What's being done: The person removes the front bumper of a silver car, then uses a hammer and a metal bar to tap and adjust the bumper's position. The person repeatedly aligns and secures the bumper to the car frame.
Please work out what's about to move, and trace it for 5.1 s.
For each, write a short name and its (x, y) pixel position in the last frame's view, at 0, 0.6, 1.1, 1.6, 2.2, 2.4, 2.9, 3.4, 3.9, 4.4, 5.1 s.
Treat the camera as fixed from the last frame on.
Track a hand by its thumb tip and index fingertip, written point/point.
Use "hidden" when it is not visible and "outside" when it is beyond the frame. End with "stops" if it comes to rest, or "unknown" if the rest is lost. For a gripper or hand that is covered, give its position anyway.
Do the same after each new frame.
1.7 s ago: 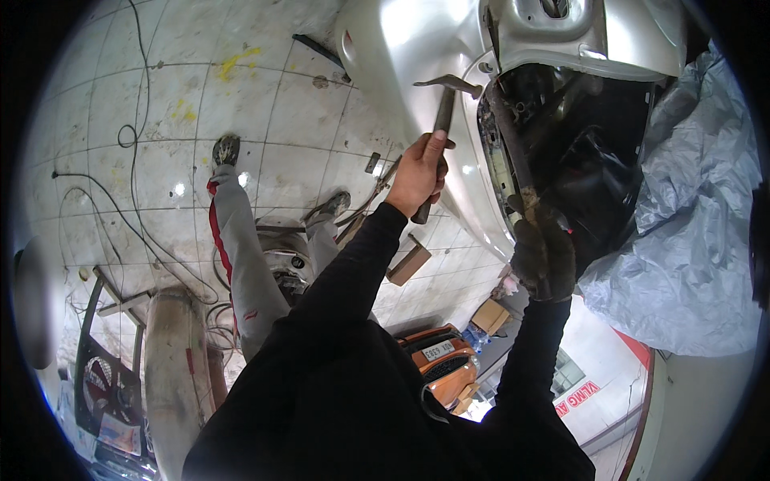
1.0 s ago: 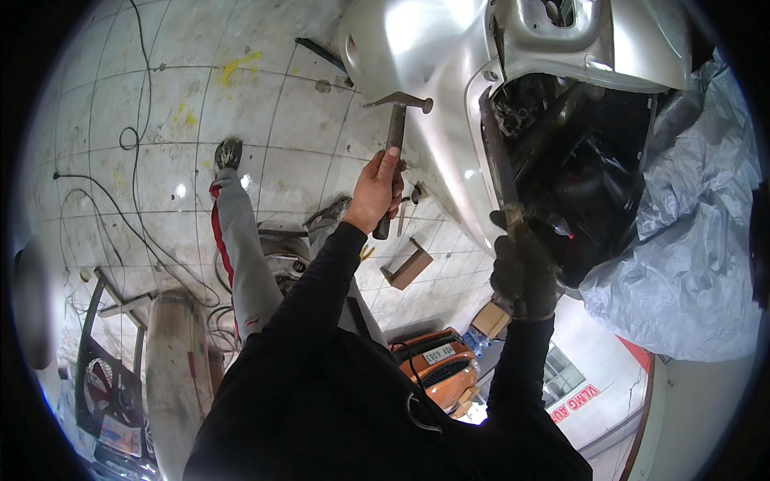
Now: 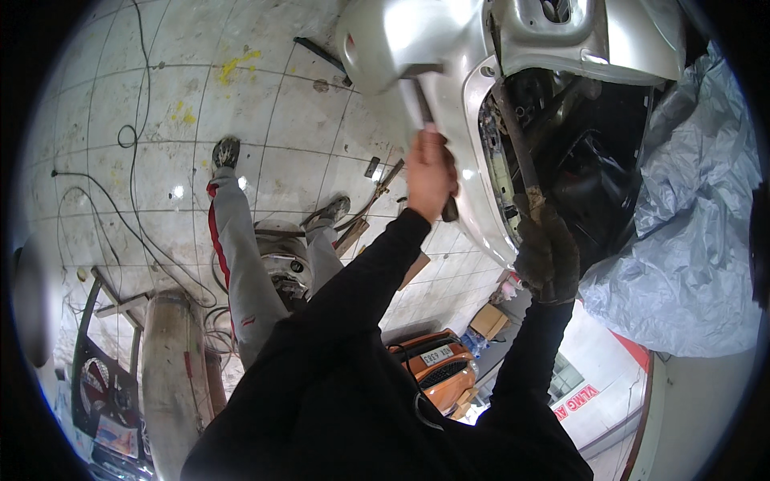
body hammer with dark handle: (428, 123) (407, 166) (395, 137) (451, 138) (407, 153) (410, 147) (457, 144) (407, 147) (412, 143) (447, 131) (387, 86)
flat metal pry bar: (525, 162) (512, 175) (518, 174) (514, 168) (511, 174) (509, 175) (512, 168) (495, 182) (516, 168) stops
left hand: (444, 129)/(452, 152) (408, 170)/(412, 193) (398, 141)/(410, 163) (443, 141)/(450, 162) (411, 156)/(413, 179) (415, 151)/(418, 173) (441, 143)/(448, 165) (416, 151)/(420, 173) (416, 147)/(418, 172) (449, 138)/(448, 160) (383, 89)/(393, 117)
right hand: (551, 211)/(518, 200) (530, 215)/(502, 209) (543, 213)/(512, 206) (537, 213)/(506, 204) (535, 215)/(504, 210) (533, 214)/(501, 211) (538, 209)/(506, 203) (523, 227)/(494, 224) (542, 213)/(510, 204) (538, 214)/(505, 203) (536, 211)/(502, 202)

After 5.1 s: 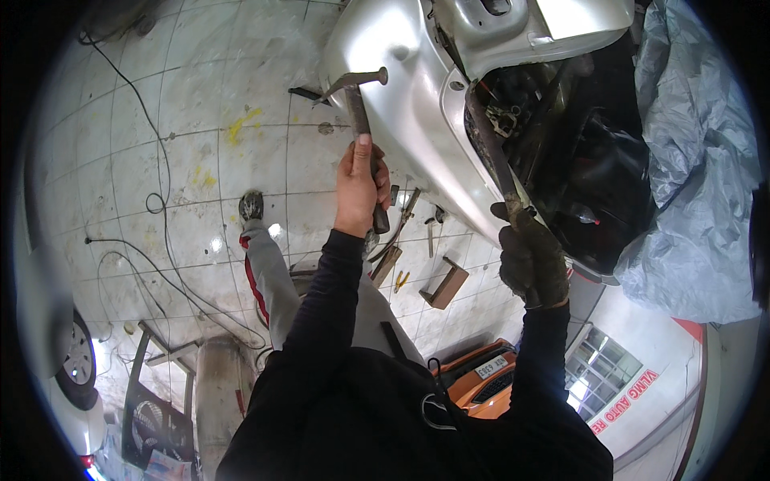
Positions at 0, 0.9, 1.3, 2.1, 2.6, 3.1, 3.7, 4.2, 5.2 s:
body hammer with dark handle: (362, 130) (367, 134) (413, 148) (434, 145) (374, 176) (382, 176) (386, 183) (364, 173) (388, 181)
flat metal pry bar: (502, 172) (504, 170) (503, 173) (502, 169) (484, 187) (492, 183) (487, 191) (493, 180) (486, 182)
left hand: (358, 134)/(376, 156) (375, 139)/(391, 162) (417, 152)/(422, 174) (438, 151)/(442, 172) (378, 177)/(385, 200) (387, 178)/(393, 199) (392, 186)/(399, 206) (367, 179)/(386, 195) (390, 181)/(403, 203)
right hand: (527, 214)/(494, 212) (528, 216)/(496, 213) (529, 216)/(497, 214) (526, 215)/(493, 213) (506, 227)/(479, 223) (512, 222)/(486, 221) (507, 227)/(486, 226) (522, 212)/(495, 216) (515, 216)/(489, 216)

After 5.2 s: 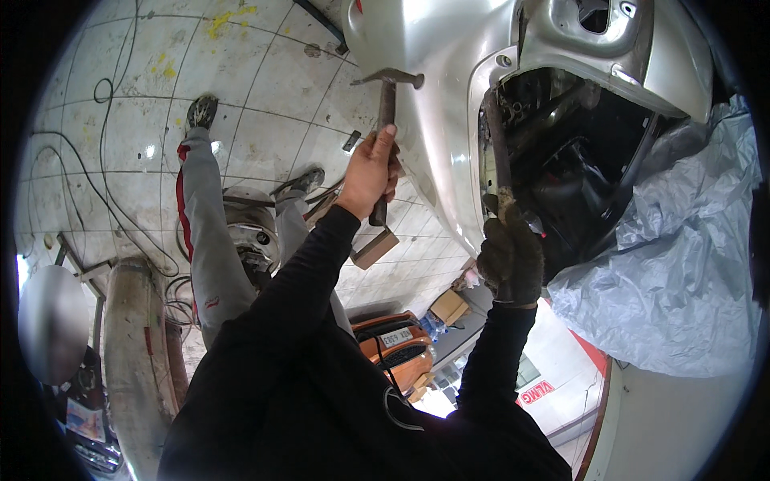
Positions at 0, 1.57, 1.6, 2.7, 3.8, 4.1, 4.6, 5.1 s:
body hammer with dark handle: (386, 123) (371, 131) (371, 131) (393, 117) (372, 79) (397, 127) (391, 89) (567, 89)
flat metal pry bar: (500, 166) (480, 176) (482, 174) (510, 163) (513, 165) (509, 163) (515, 173) (547, 202)
left hand: (390, 124)/(392, 152) (380, 133)/(379, 161) (380, 134)/(378, 161) (398, 120)/(395, 149) (388, 86)/(399, 118) (407, 136)/(398, 161) (384, 119)/(373, 91) (560, 89)/(564, 96)
right hand: (519, 211)/(489, 201) (497, 220)/(468, 215) (498, 218)/(469, 214) (519, 208)/(489, 200) (523, 212)/(490, 197) (518, 210)/(487, 200) (501, 211)/(477, 207) (541, 215)/(531, 213)

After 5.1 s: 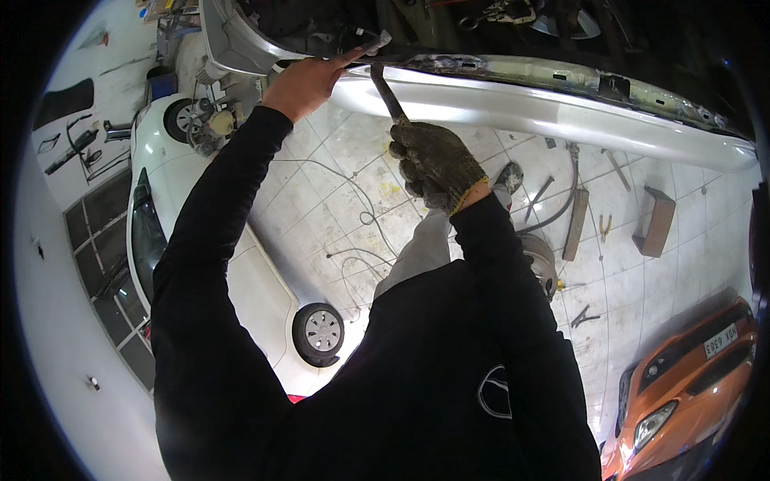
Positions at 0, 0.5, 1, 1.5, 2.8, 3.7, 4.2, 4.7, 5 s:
body hammer with dark handle: (340, 61) (349, 44) (342, 30) (352, 34) (332, 101) (388, 58) (386, 63) (385, 62) (395, 58)
flat metal pry bar: (396, 113) (405, 105) (405, 104) (408, 109) (417, 188) (411, 111) (414, 104) (419, 108) (422, 109)
left hand: (341, 71)/(360, 46) (343, 53)/(357, 39) (346, 26)/(354, 22) (353, 32)/(364, 27) (323, 129)/(326, 95) (379, 72)/(401, 52) (374, 77)/(398, 55) stops
right hand: (399, 128)/(397, 138) (402, 118)/(399, 129) (396, 118)/(398, 129) (401, 124)/(403, 134) (415, 219)/(417, 226) (403, 140)/(413, 147) (417, 142)/(412, 136) (418, 147)/(419, 137) (418, 147)/(423, 140)

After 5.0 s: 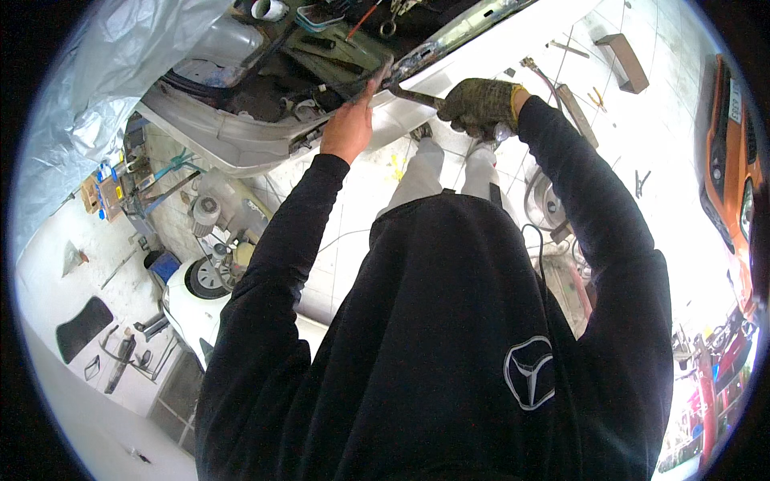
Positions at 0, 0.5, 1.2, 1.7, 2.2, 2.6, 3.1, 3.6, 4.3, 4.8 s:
body hammer with dark handle: (371, 87) (372, 86) (366, 127) (405, 110) (447, 117) (449, 125) (529, 187) (570, 110) outside outside
flat metal pry bar: (433, 102) (429, 99) (525, 128) (590, 109) (641, 117) (665, 137) (664, 118) (662, 75) (617, 7) (617, 8)
left hand: (370, 114)/(372, 82) (373, 116)/(375, 83) (365, 151)/(360, 121) (412, 135)/(398, 108) (453, 146)/(439, 120) (460, 146)/(443, 124) (540, 199)/(519, 183) (582, 118)/(574, 125) outside outside
right hand: (455, 131)/(451, 126) (446, 119)/(446, 126) (524, 178)/(526, 177) (598, 140)/(590, 153) (639, 130)/(635, 137) (659, 144)/(659, 151) (663, 127)/(664, 137) (668, 89)/(668, 98) (638, 31)/(632, 31) (639, 33)/(635, 35)

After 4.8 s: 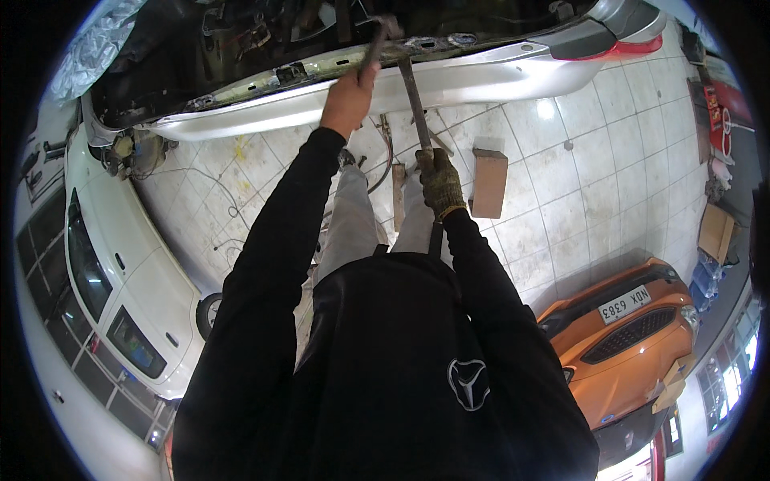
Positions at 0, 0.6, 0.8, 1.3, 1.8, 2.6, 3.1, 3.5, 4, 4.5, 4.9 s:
body hammer with dark handle: (371, 60) (390, 69) (399, 80) (333, 200) (255, 191) (224, 245) (200, 212) (185, 186) (180, 195) (180, 197) (178, 212)
flat metal pry bar: (420, 123) (424, 117) (429, 120) (402, 203) (371, 190) (358, 247) (332, 212) (304, 228) (275, 259) (281, 265) (271, 264)
left hand: (375, 64)/(366, 89) (395, 75)/(383, 99) (401, 84)/(389, 103) (335, 207)/(337, 224) (257, 196)/(265, 208) (227, 246)/(228, 257) (202, 213)/(205, 225) (187, 189)/(188, 199) (182, 198)/(180, 206) (181, 204)/(180, 209) (178, 215)/(176, 223)
right hand: (418, 160)/(422, 159) (420, 152)/(427, 153) (428, 148)/(434, 155) (427, 226)/(439, 215) (384, 218)/(395, 209) (351, 254)/(354, 262) (328, 220)/(329, 233) (298, 234)/(297, 247) (265, 261)/(265, 269) (273, 267)/(275, 272) (265, 271)/(266, 275)

